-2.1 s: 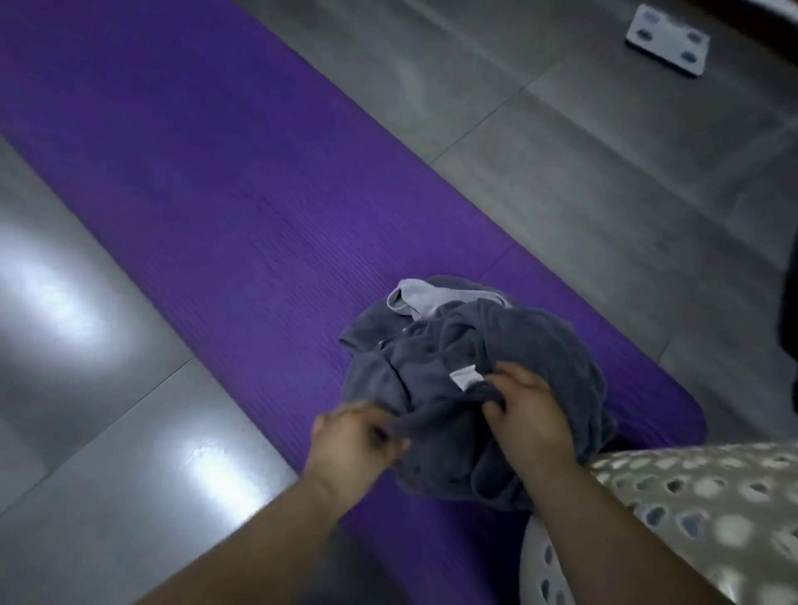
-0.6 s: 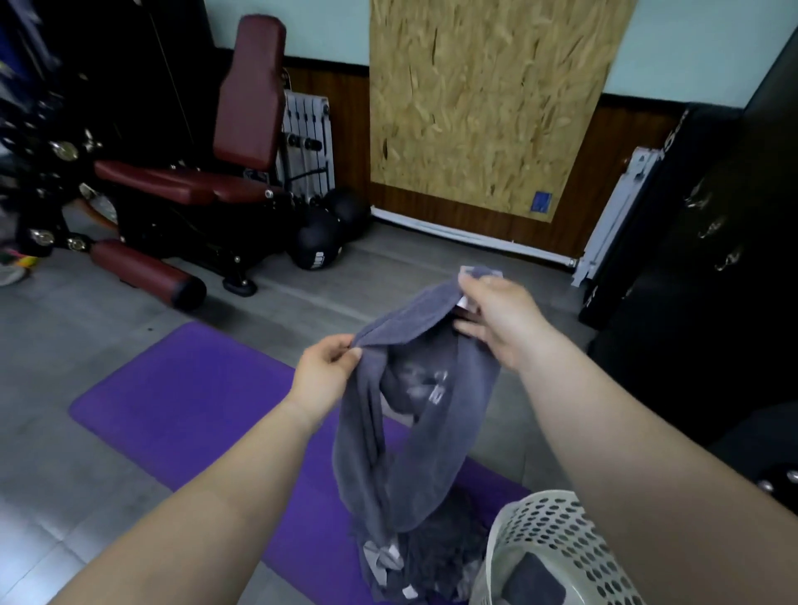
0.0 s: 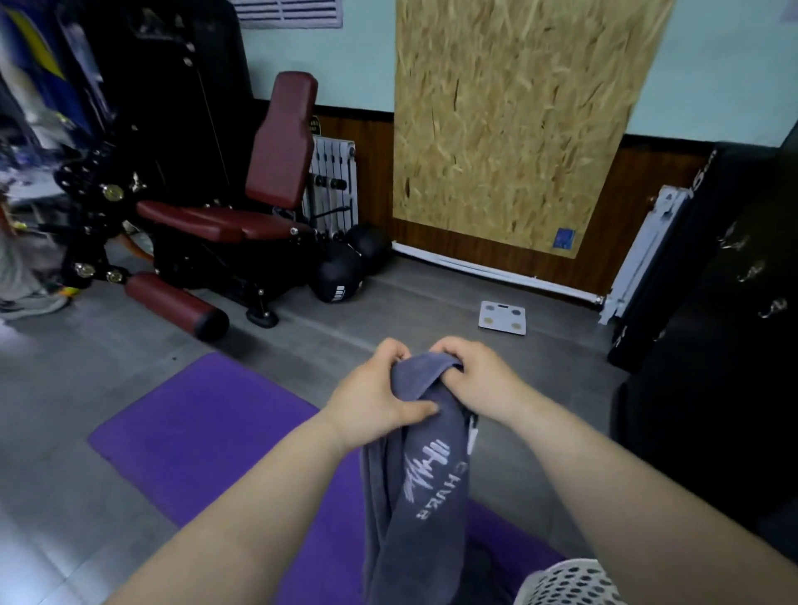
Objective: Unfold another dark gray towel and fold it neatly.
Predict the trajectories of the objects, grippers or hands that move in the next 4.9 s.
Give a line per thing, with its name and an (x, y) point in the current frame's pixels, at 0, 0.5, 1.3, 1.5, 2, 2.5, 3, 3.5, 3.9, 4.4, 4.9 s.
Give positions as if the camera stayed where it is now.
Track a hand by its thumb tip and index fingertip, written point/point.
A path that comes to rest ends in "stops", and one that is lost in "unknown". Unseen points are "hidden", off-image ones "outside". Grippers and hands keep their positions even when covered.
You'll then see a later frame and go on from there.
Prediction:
dark gray towel with white logo: (418, 486) (306, 347) (202, 323) (213, 347) (147, 351) (81, 394) (120, 328) (139, 353) (171, 351) (210, 418) (238, 475)
left hand: (437, 403)/(409, 374) (274, 359)/(271, 356) (222, 307)/(208, 303) (194, 337)/(197, 333) (110, 343)/(77, 345) (127, 340)/(95, 336) (117, 318)/(93, 311) (111, 330)/(112, 335) (141, 306)/(148, 311) (160, 409)/(162, 412) (233, 465)/(249, 450)
right hand: (439, 366)/(421, 366) (336, 242)/(320, 240) (240, 274)/(226, 278) (241, 281)/(236, 285) (203, 313)/(201, 320) (137, 349)/(127, 360) (141, 307)/(143, 314) (171, 359)/(191, 359) (236, 349)/(245, 358) (218, 492)/(228, 485) (285, 497)/(295, 495)

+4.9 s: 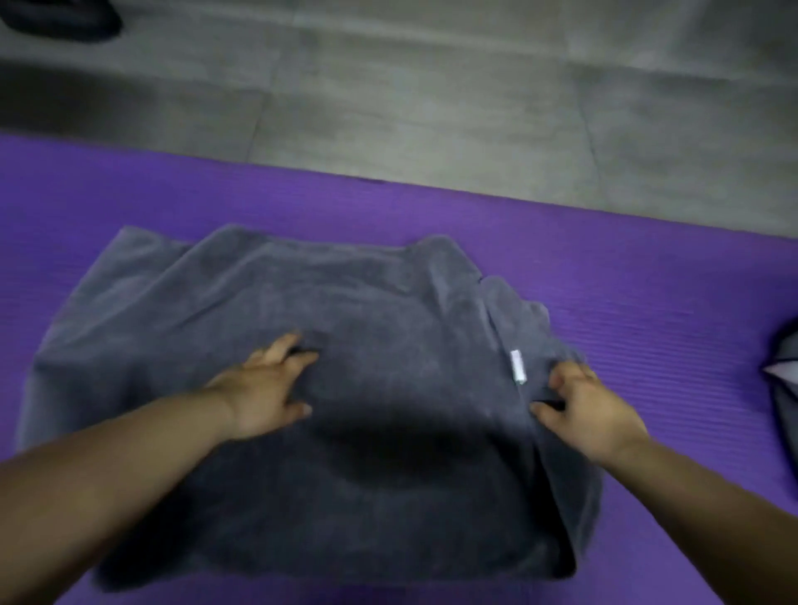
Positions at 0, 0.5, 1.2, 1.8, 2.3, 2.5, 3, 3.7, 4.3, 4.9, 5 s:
dark gray towel with white logo: (349, 412) (358, 408) (364, 413) (381, 427) (380, 423) (380, 422) (379, 424) (419, 425) (420, 389) (440, 430) (424, 426)
left hand: (316, 396)/(326, 338) (346, 393)/(355, 350) (346, 402)/(354, 388) (352, 415)/(348, 398) (361, 421)/(364, 371) (367, 401)/(363, 369) (489, 416)/(518, 362) (488, 328)/(484, 323) (511, 570)/(516, 501) (392, 400)/(392, 360) (253, 367)/(263, 336)
right hand: (530, 403)/(546, 386) (601, 406)/(619, 427) (555, 370)/(567, 336) (752, 445)/(774, 446) (607, 398)/(605, 387) (492, 484)/(500, 481) (677, 428)/(689, 431) (756, 405)/(751, 396) (729, 453)/(747, 451) (739, 459)/(748, 480) (645, 398)/(660, 411)

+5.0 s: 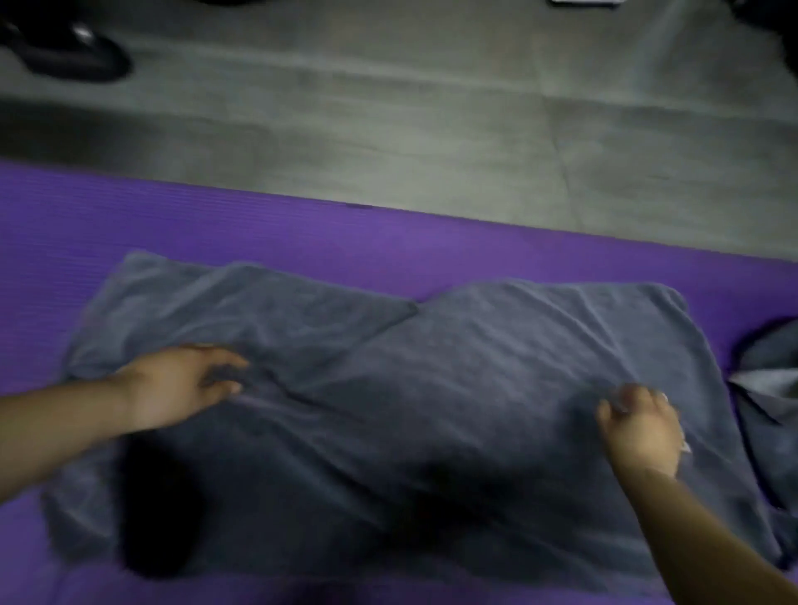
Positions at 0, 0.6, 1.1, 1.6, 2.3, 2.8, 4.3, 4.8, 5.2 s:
dark gray towel with white logo: (405, 430) (141, 430) (81, 363) outside (143, 394) (5, 296) (109, 348) (122, 333) (146, 352)
left hand: (248, 377)/(258, 349) (60, 502)/(44, 477) outside outside outside outside outside outside outside
right hand: (607, 402)/(622, 414) (119, 278)/(146, 246) (61, 172)/(82, 168) outside (151, 274)/(151, 273) outside (135, 249)/(151, 207) (147, 397)/(144, 375) (191, 381)/(189, 362)

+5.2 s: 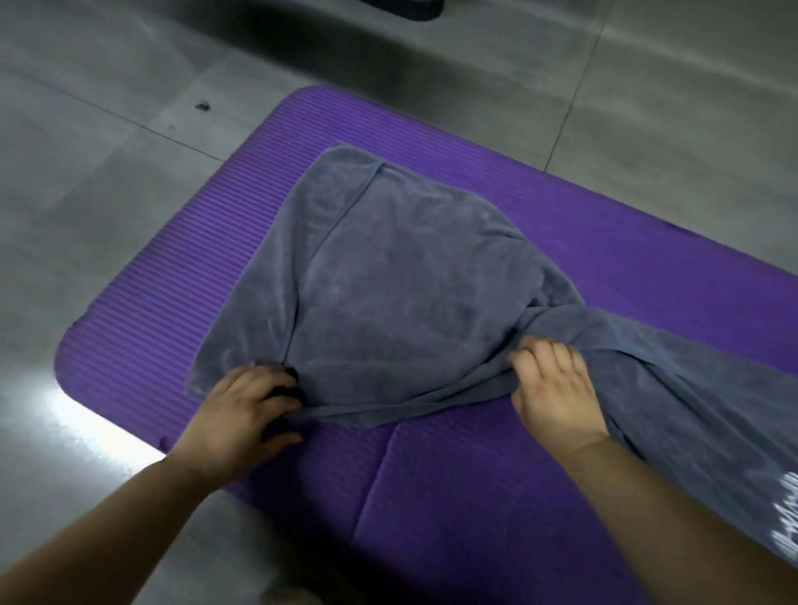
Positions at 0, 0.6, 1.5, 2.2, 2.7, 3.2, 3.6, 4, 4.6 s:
dark gray towel with white logo: (493, 337) (547, 369) (602, 411) outside (676, 479) (685, 506) (733, 476) (724, 464) (698, 474)
left hand: (311, 413)/(297, 405) (264, 432)/(267, 427) (716, 520)/(722, 525) outside (746, 530)/(705, 513) (670, 366)/(665, 344) (753, 346)/(751, 312) outside outside
right hand: (521, 381)/(513, 358) (593, 452)/(593, 460) outside outside outside outside outside outside outside

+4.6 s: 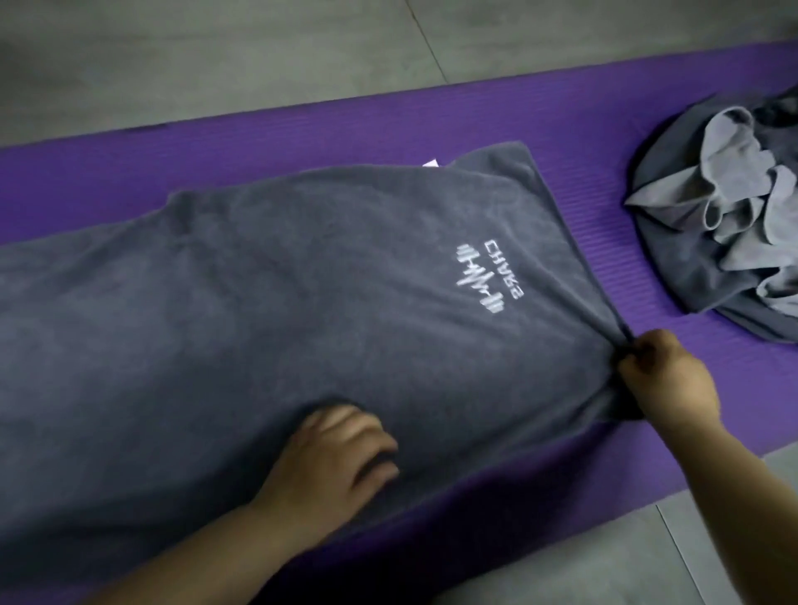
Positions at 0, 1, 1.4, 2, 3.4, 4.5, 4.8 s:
dark gray towel with white logo: (268, 362) (298, 333) (222, 367) outside outside (178, 378) (235, 361)
left hand: (405, 457)/(392, 452) (284, 319)/(257, 291) (259, 328)/(250, 274) outside outside (224, 500)/(245, 427) (279, 522)/(274, 443)
right hand: (624, 362)/(634, 355) (536, 127)/(544, 108) (378, 300)/(400, 277) outside outside (566, 427)/(584, 411) (635, 407)/(658, 412)

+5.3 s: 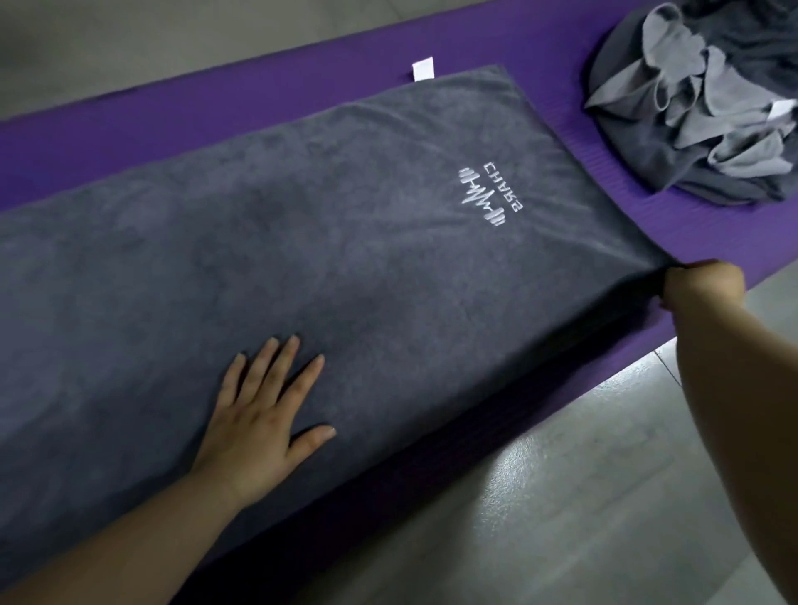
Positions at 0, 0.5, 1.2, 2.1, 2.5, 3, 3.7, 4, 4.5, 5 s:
dark gray towel with white logo: (281, 299) (180, 353) (129, 380) (191, 353) (182, 353) (331, 288) (415, 248) (422, 238) (438, 212) (112, 94)
left hand: (333, 404)/(310, 358) (31, 501)/(45, 424) outside outside outside (179, 77)/(182, 76) (415, 462)/(412, 416) (359, 454)/(358, 420) (265, 262)/(279, 263) unknown
right hand: (663, 273)/(667, 282) (223, 403)/(222, 348) (181, 490)/(185, 412) (151, 481)/(94, 472) (131, 534)/outside (486, 353)/(482, 352) (665, 277)/(656, 277) (673, 277)/(676, 278) (627, 311)/(634, 284) (580, 136)/(547, 96)

